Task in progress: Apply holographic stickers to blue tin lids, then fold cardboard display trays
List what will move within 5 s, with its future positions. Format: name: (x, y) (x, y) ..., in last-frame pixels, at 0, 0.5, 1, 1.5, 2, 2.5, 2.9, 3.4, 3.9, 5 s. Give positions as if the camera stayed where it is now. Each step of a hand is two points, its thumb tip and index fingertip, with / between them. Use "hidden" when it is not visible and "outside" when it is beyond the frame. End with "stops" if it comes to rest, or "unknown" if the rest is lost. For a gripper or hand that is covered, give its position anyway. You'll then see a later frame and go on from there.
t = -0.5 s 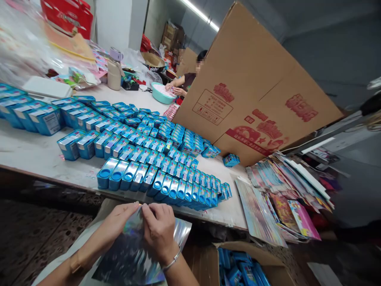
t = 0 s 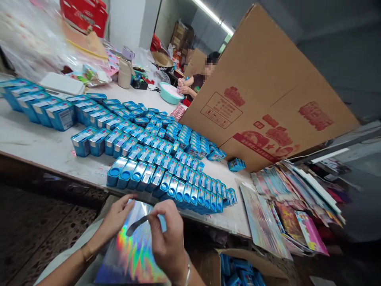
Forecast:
holographic sticker sheet: (132, 250) (134, 225) (136, 210) (138, 231) (137, 237) (136, 235) (132, 239) (127, 254) (124, 245) (129, 245)
holographic sticker strip: (138, 224) (135, 185) (137, 179) (136, 173) stops
holographic sticker strip: hidden hidden hidden (119, 232) (119, 237) (120, 237) (124, 236) (124, 226) (119, 220) (127, 215)
left hand: (140, 200)/(141, 199) (131, 186)/(136, 200) (136, 181)/(136, 199) (131, 184)/(132, 200) (124, 191)/(129, 198) (121, 195)/(127, 199) (125, 223)/(132, 219) (131, 206)/(136, 208) (125, 200)/(130, 199) (122, 194)/(125, 194)
right hand: (152, 213)/(148, 218) (136, 173)/(136, 177) (139, 168)/(138, 169) (145, 166)/(140, 161) (130, 231)/(127, 228) (128, 229)/(126, 220) (133, 225)/(130, 223) (136, 220)/(131, 211) (132, 213)/(125, 206) (136, 203)/(133, 208)

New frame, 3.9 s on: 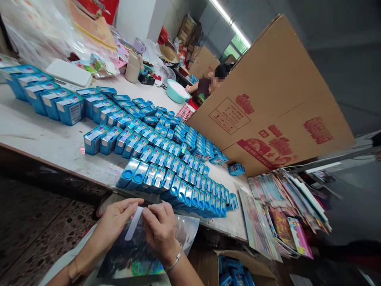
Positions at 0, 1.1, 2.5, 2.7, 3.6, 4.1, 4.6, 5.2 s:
holographic sticker sheet: (142, 251) (144, 249) (141, 240) (136, 252) (142, 253) (130, 248) (129, 245) (127, 232)
holographic sticker strip: (133, 224) (146, 221) (139, 174) stops
holographic sticker strip: hidden hidden hidden hidden hidden (119, 228) (115, 214) (122, 181)
left hand: (141, 204)/(143, 202) (136, 197)/(137, 196) (132, 184)/(133, 203) (126, 190)/(134, 195) (128, 190)/(136, 195) (114, 185)/(118, 205) (115, 184)/(121, 200) (114, 186)/(125, 191)
right hand: (148, 218)/(141, 211) (158, 210)/(155, 215) (145, 166)/(143, 160) (138, 199)/(134, 194) (131, 224)/(127, 224) (130, 210)/(125, 207) (117, 221)/(112, 222) (131, 167)/(130, 173)

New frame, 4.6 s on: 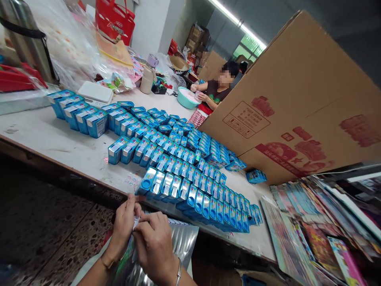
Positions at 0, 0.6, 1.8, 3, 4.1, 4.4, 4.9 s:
holographic sticker sheet: (150, 258) (148, 244) (157, 274) (178, 269) (196, 260) (196, 280) (200, 285)
holographic sticker strip: (136, 225) (142, 191) (148, 179) stops
holographic sticker strip: hidden hidden (150, 261) (200, 238) (193, 196) stops
left hand: (136, 194)/(141, 209) (135, 197)/(144, 200) (155, 202)/(154, 209) (182, 219)/(179, 213) (189, 209)/(186, 214) (196, 237)/(192, 232) (204, 240)/(190, 245)
right hand: (138, 232)/(134, 233) (150, 178)/(149, 184) (172, 245)/(174, 233) (214, 230)/(209, 234) (196, 189)/(197, 186) (211, 209)/(207, 206) (211, 256)/(207, 249)

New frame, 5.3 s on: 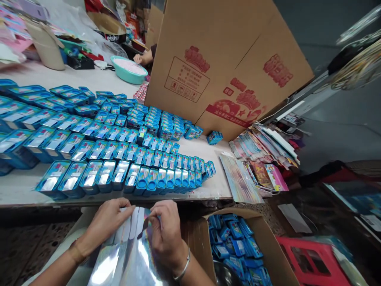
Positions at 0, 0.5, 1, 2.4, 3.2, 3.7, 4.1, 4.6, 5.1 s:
holographic sticker sheet: (130, 254) (153, 242) (155, 243) (149, 248) (158, 231) (147, 252) (152, 260) (157, 241) (167, 227)
holographic sticker strip: (145, 226) (140, 189) (142, 180) stops
holographic sticker strip: hidden hidden hidden (166, 221) (152, 180) stops
holographic sticker strip: hidden hidden hidden hidden (157, 213) (157, 233) (161, 238) (175, 211) (163, 185)
left hand: (137, 206)/(131, 214) (139, 195)/(140, 204) (141, 193)/(137, 208) (154, 208)/(154, 209) (152, 190)/(151, 202) (161, 214)/(162, 212) (166, 219)/(157, 230) (161, 207)/(161, 194) (165, 191)/(163, 204)
right hand: (155, 213)/(151, 217) (143, 177)/(143, 180) (142, 172)/(142, 168) (174, 206)/(170, 211) (152, 174)/(153, 170) (166, 219)/(164, 212) (173, 230)/(168, 220) (181, 200)/(179, 206) (165, 174)/(166, 177)

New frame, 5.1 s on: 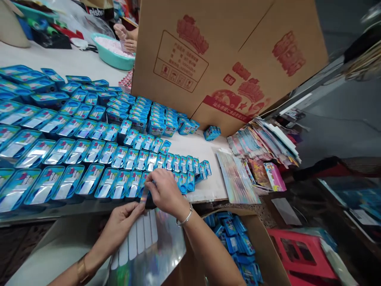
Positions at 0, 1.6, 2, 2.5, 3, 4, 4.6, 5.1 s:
holographic sticker sheet: (146, 250) (142, 282) (151, 257) (156, 242) (140, 260) (154, 279) (151, 262) (171, 241)
holographic sticker strip: (144, 196) (146, 185) stops
holographic sticker strip: (154, 226) (164, 238) (158, 213) (155, 191) (157, 186) stops
holographic sticker strip: hidden hidden hidden hidden hidden (174, 257) (185, 222) (169, 193)
left hand: (147, 204)/(144, 218) (156, 225)/(154, 229) (147, 214)/(160, 214) (159, 199)/(158, 213) (157, 212)/(156, 210) (163, 230)/(161, 223) (170, 229)/(173, 208) (173, 199)/(169, 210)
right hand: (148, 183)/(148, 186) (180, 237)/(173, 240) (165, 196)/(165, 202) (158, 181)/(158, 182) (166, 181)/(160, 177) (181, 242)/(179, 237) (185, 207)/(184, 213) (170, 179)/(169, 180)

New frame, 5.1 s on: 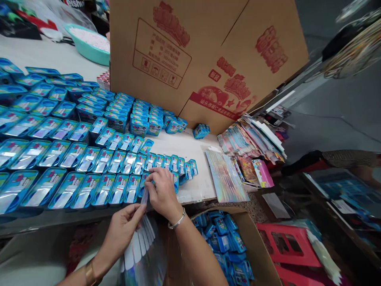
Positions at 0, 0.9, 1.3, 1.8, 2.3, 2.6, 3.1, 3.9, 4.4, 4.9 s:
holographic sticker sheet: (143, 254) (135, 277) outside (144, 285) outside (142, 284) (160, 264) (150, 261) outside outside
holographic sticker strip: (145, 198) (143, 188) stops
holographic sticker strip: hidden hidden (147, 251) (153, 266) (151, 266) (166, 249) (158, 200) (156, 188) (157, 194) (157, 194)
right hand: (147, 182)/(146, 184) (146, 178)/(145, 177) (167, 216)/(162, 210) (158, 252)/(156, 244) (164, 250)/(158, 241) (174, 236)/(169, 241) (161, 187)/(160, 193) (162, 181)/(158, 177) (169, 256)/(164, 249) (180, 255)/(174, 256)

